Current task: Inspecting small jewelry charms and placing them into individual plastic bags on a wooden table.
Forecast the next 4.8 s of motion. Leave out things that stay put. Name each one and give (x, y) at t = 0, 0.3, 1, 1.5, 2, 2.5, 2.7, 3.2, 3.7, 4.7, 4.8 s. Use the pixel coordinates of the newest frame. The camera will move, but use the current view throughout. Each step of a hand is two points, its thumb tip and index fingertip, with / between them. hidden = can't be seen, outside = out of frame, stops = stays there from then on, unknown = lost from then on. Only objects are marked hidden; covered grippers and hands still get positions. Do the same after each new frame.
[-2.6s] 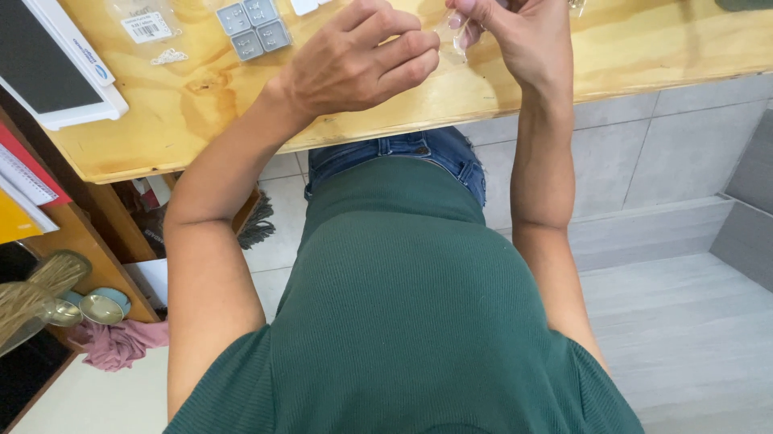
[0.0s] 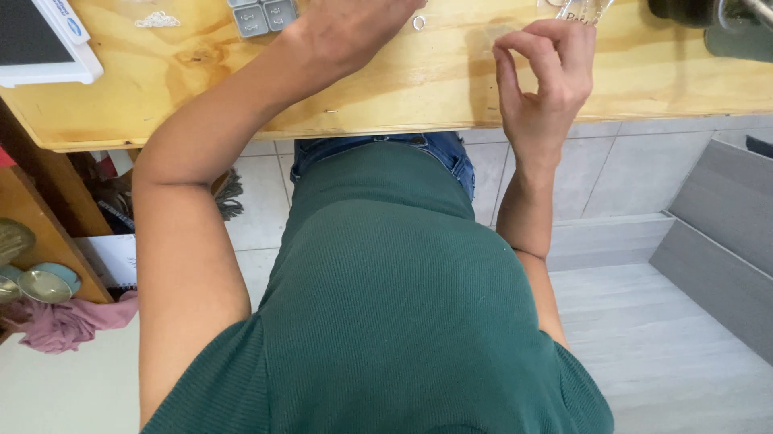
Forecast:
small silver hoop earring: hidden hidden (475, 131) (511, 148) (498, 139) (417, 41) (401, 21) (426, 25) stops
small silver hoop earring: (419, 22) (419, 22) (419, 22) (419, 22) (419, 22) (419, 22) (421, 32) (474, 86) (478, 115) (536, 151) (537, 150)
right hand: (503, 37)/(505, 38) (454, 63)/(482, 35) (480, 113)/(475, 110) (513, 128)/(501, 121) (494, 122)/(488, 117) (428, 28)/(438, 9) (421, 30)/(429, 28) (470, 60)/(470, 63) (467, 85)/(477, 93) (526, 115)/(521, 103) (530, 114)/(520, 100)

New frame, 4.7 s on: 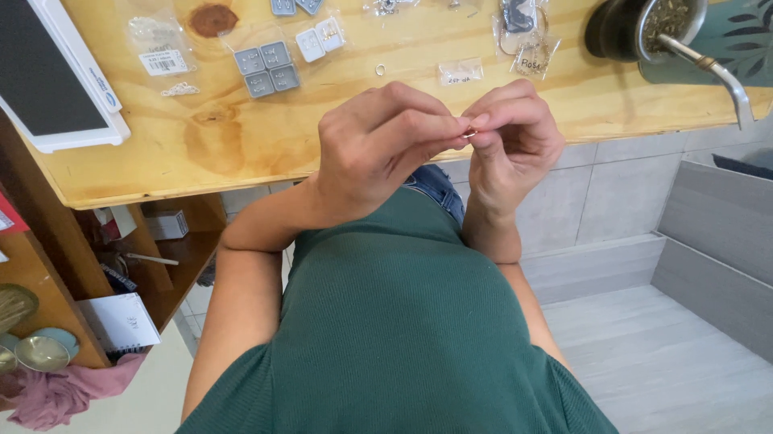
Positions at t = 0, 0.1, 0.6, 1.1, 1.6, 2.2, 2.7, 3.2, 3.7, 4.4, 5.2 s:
small clear bag with handwritten label: (460, 72) (460, 72) (460, 72) (460, 72) (460, 72) (460, 72) (460, 72) (470, 52) (468, 76) (479, 77) (456, 106)
small silver hoop earring: (469, 133) (467, 131) (467, 133) (494, 119) (499, 124) (489, 122) hidden hidden hidden hidden hidden
left hand: (459, 134)/(461, 124) (451, 132)/(463, 123) (442, 118)/(456, 113) (458, 108)/(461, 110) (468, 128)/(472, 125) (457, 131)/(469, 132) (369, 78)/(353, 82) (427, 79)/(402, 82) (453, 76)/(436, 65) (461, 82)/(458, 71) (445, 88)/(439, 85)
right hand: (480, 130)/(477, 124) (483, 130)/(476, 122) (475, 120)/(471, 116) (489, 120)/(483, 119) (493, 142)/(499, 127) (471, 159)/(484, 147) (485, 63)/(494, 55) (469, 53)/(473, 55) (455, 106)/(476, 94) (476, 99)/(496, 97) (483, 108)/(486, 94)

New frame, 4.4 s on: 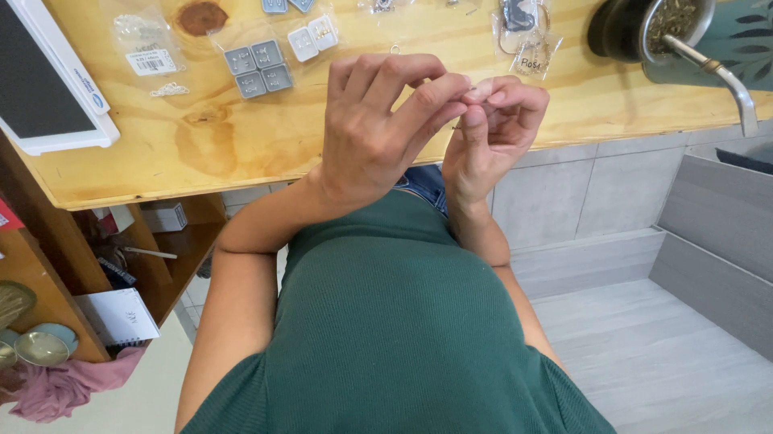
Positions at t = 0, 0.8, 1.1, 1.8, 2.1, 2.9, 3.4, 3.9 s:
small clear bag with handwritten label: (478, 96) (455, 126) (465, 138) (468, 128) (438, 111) hidden hidden hidden
left hand: (461, 90)/(458, 78) (444, 98)/(438, 94) (435, 78)/(435, 90) (451, 107)/(451, 107) (428, 116)/(427, 114) (285, 130)/(274, 136) (326, 91)/(305, 96) unknown
right hand: (476, 105)/(497, 102) (484, 115)/(488, 99) (453, 117)/(463, 114) (455, 113)/(454, 98) (441, 96)/(464, 89) (382, 80)/(410, 68) (395, 76)/(399, 75) (360, 54)/(401, 83)

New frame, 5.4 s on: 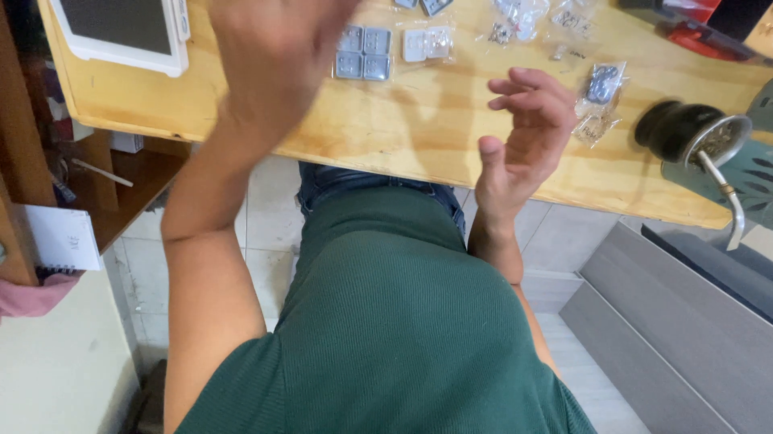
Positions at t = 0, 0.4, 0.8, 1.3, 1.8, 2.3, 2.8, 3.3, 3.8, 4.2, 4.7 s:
clear bag for white earring cards: (426, 43) (426, 43) (450, 42) (480, 59) (455, 62) (512, 104) (557, 150) (622, 156) (619, 100) (762, 97) (756, 98)
white square card for gold earrings: (438, 42) (438, 42) (438, 42) (438, 42) (461, 68) (517, 107) (561, 154) (626, 158) (631, 92) (761, 91) (755, 93)
gold and black clover earring: hidden hidden hidden hidden hidden (512, 107) (549, 152) (582, 119) (623, 78) hidden hidden
left hand: (391, 22)/(395, 23) (260, 16)/(259, 11) (453, 64)/(468, 51) (448, 48)/(452, 39) (419, 76)/(435, 31) (462, 89)/(459, 49) (510, 143)/(511, 111) (536, 121)/(600, 98) (554, 63)/(613, 61) (675, 81)/(653, 57) (716, 101)/(752, 59)
right hand: (490, 144)/(516, 103) (640, 147)/(629, 149) (622, 160)/(610, 163) (633, 150)/(623, 154) (444, 82)/(480, 49) (501, 119)/(538, 91) (525, 189)/(572, 134) (588, 149)/(599, 135) (602, 76)/(695, 67) (742, 132)/outside (755, 74)/outside

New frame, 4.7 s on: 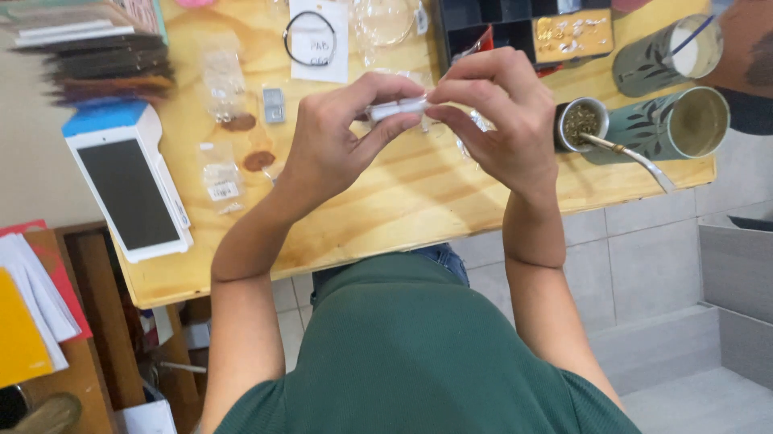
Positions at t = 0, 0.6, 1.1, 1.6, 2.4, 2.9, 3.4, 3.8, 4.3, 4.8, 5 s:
clear bag for white earring cards: (397, 110) (393, 150) (385, 132) (379, 147) (369, 173) (359, 160) hidden hidden hidden hidden hidden
white square card for gold earrings: (412, 106) (402, 120) (396, 128) (392, 149) (383, 173) (430, 125) (420, 110) (408, 126) (398, 160) (409, 157) (409, 157)
gold and black clover earring: hidden hidden hidden (393, 156) (385, 179) (433, 126) (428, 111) (419, 126) (433, 132) (442, 135) (472, 140)
left hand: (418, 116)/(417, 91) (411, 142)/(419, 133) (407, 147)/(405, 110) (397, 164)/(387, 137) (372, 179)/(374, 166) (373, 171)/(361, 135) (435, 135)/(421, 88) (432, 142)/(410, 101) (411, 171)/(398, 154) (417, 166)/(411, 124) (435, 134)/(443, 114)
right hand: (427, 95)/(435, 89) (430, 175)/(445, 154) (417, 120)/(426, 121) (404, 156)/(414, 158) (393, 179)/(396, 168) (438, 127)/(439, 124) (452, 114)/(457, 91) (414, 108)/(423, 111) (402, 150)/(409, 154) (442, 131)/(446, 132) (478, 130)/(469, 134)

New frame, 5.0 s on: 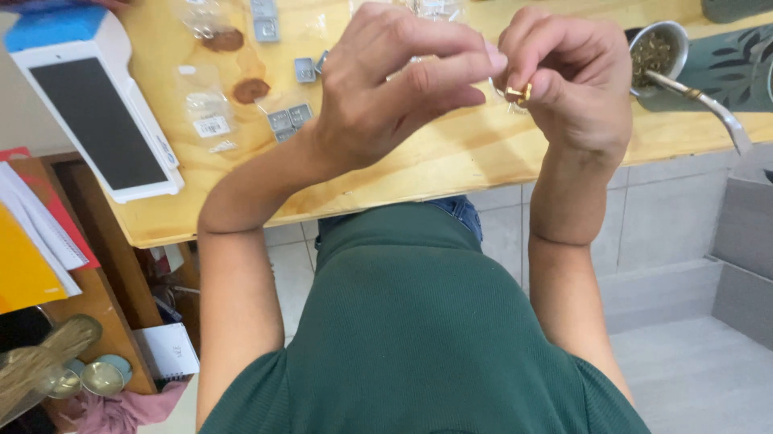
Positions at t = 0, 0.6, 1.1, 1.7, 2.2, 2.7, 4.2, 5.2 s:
gold and black clover earring: (519, 93) (489, 79) (477, 52) (487, 77) (481, 90) (480, 93) outside outside
left hand: (476, 89)/(491, 61) (469, 74)/(483, 61) (474, 56)/(471, 43) (469, 71)/(475, 57) (473, 79)/(473, 79) (469, 86)/(477, 80) outside outside
right hand: (530, 82)/(514, 84) (498, 117)/(493, 61) (469, 74)/(473, 54) (461, 95)/(501, 56) (471, 102)/(490, 68) (468, 119)/(500, 75) (446, 3)/outside (427, 42)/outside

